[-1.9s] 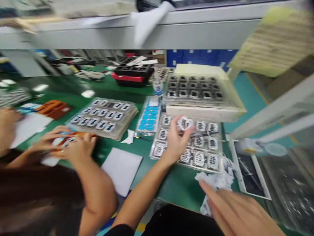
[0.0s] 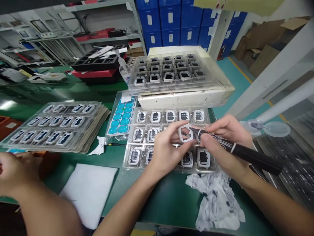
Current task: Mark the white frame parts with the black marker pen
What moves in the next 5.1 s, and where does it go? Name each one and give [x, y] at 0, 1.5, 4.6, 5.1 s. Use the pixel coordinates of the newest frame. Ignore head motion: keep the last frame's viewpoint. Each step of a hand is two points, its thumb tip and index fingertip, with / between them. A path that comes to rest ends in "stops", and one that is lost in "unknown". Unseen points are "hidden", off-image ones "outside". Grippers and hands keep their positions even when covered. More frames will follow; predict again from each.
right hand: [199, 133]/[209, 133] [203, 136]/[206, 141] unknown

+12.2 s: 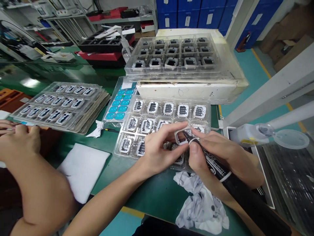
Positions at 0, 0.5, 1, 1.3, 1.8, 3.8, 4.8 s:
left hand: [189, 143]/[187, 124] [190, 144]/[188, 125] [190, 144]/[189, 126] [191, 145]/[189, 126] [190, 144]/[190, 127] [191, 145]/[186, 131] [190, 146]/[186, 129]

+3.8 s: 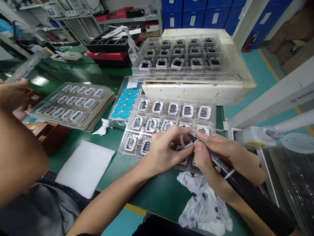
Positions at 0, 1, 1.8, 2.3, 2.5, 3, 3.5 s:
black marker pen: [234, 178] [237, 176] [237, 176] [241, 180] [243, 183] [236, 184] [237, 181]
left hand: [196, 145]/[192, 132] [195, 146]/[192, 130] [196, 146]/[193, 130] [200, 153]/[191, 130] [199, 153]/[192, 130] [198, 149]/[194, 132] [198, 148]/[193, 131]
right hand: [197, 141]/[199, 147] [201, 140]/[200, 142] [200, 141]/[199, 146] [203, 144]/[204, 149] [205, 145]/[205, 150] [198, 146]/[198, 149] [200, 146]/[201, 149]

